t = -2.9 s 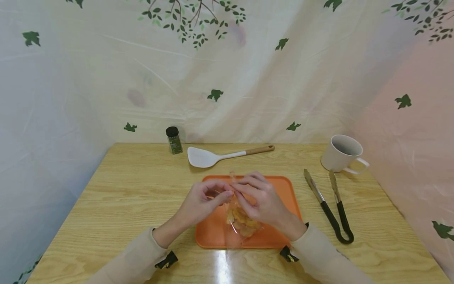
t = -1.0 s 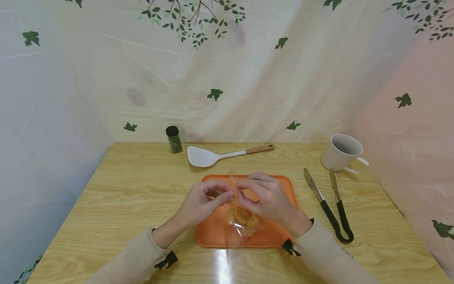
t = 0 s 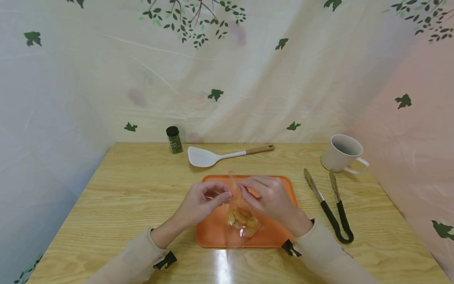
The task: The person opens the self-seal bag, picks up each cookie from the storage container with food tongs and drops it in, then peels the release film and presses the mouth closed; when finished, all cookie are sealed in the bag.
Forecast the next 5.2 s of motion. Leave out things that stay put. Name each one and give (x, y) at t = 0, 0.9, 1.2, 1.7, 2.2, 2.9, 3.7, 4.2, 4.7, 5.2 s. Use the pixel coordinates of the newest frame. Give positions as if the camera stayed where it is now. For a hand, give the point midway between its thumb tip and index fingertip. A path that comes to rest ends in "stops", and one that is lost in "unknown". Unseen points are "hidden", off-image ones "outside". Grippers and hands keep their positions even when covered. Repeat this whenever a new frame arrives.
clear self-seal bag of cookies: (241, 214) (234, 207) (235, 205) (233, 205) (227, 207) stops
thin clear release film strip: hidden (258, 171) (264, 168) (275, 165) (305, 158) (310, 200) (310, 208) (313, 211) (312, 210) (314, 204)
left hand: (231, 196) (216, 181) (213, 178) (213, 179) (208, 180) (205, 178) (208, 179) (209, 180) stops
right hand: (240, 186) (267, 160) (282, 152) (305, 142) (318, 140) (312, 177) (304, 185) (301, 188) (300, 188) (309, 177)

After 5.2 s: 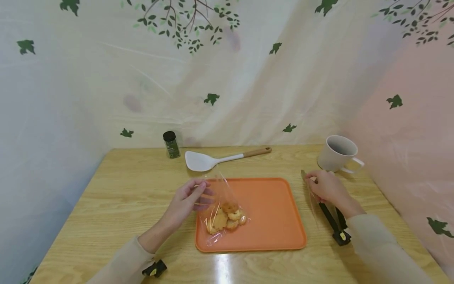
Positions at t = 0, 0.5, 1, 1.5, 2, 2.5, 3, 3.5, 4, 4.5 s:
clear self-seal bag of cookies: (223, 210) (224, 210) (224, 210) (224, 210) (225, 209) (225, 208) (225, 204) (225, 204) (227, 205) (233, 206)
left hand: (209, 185) (209, 184) (210, 185) (210, 183) (209, 180) (207, 180) (204, 175) (210, 178) (210, 177) (216, 179)
right hand: (306, 178) (302, 178) (298, 170) (270, 169) (233, 172) (235, 172) (243, 172) (236, 172) (241, 174) (253, 179)

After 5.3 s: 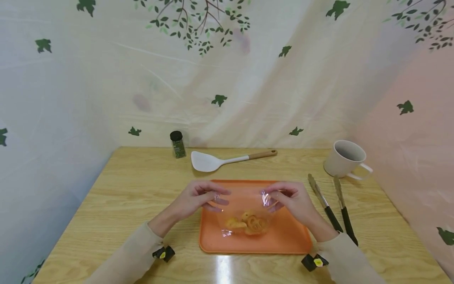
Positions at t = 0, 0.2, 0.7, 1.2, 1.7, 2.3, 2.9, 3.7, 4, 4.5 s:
left hand: (224, 193) (223, 192) (229, 181) (240, 191) (234, 192) (232, 190) (236, 193) (234, 193) (232, 192) (229, 192)
right hand: (267, 193) (268, 194) (269, 196) (270, 196) (273, 195) (274, 180) (240, 192) (253, 195) (259, 194) (267, 194)

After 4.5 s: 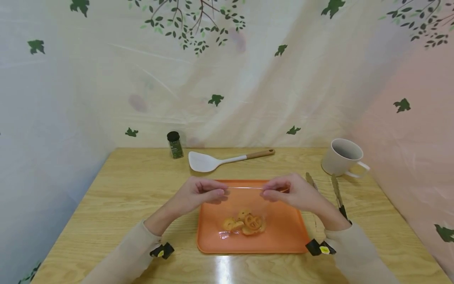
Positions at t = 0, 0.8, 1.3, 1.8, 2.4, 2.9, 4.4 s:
clear self-seal bag of cookies: (244, 214) (243, 210) (240, 205) (242, 206) (243, 210) (211, 203) (175, 203)
left hand: (226, 192) (223, 187) (228, 205) (231, 210) (230, 213) (195, 199) (158, 205)
right hand: (264, 194) (266, 187) (259, 202) (254, 209) (250, 216) (220, 207) (192, 210)

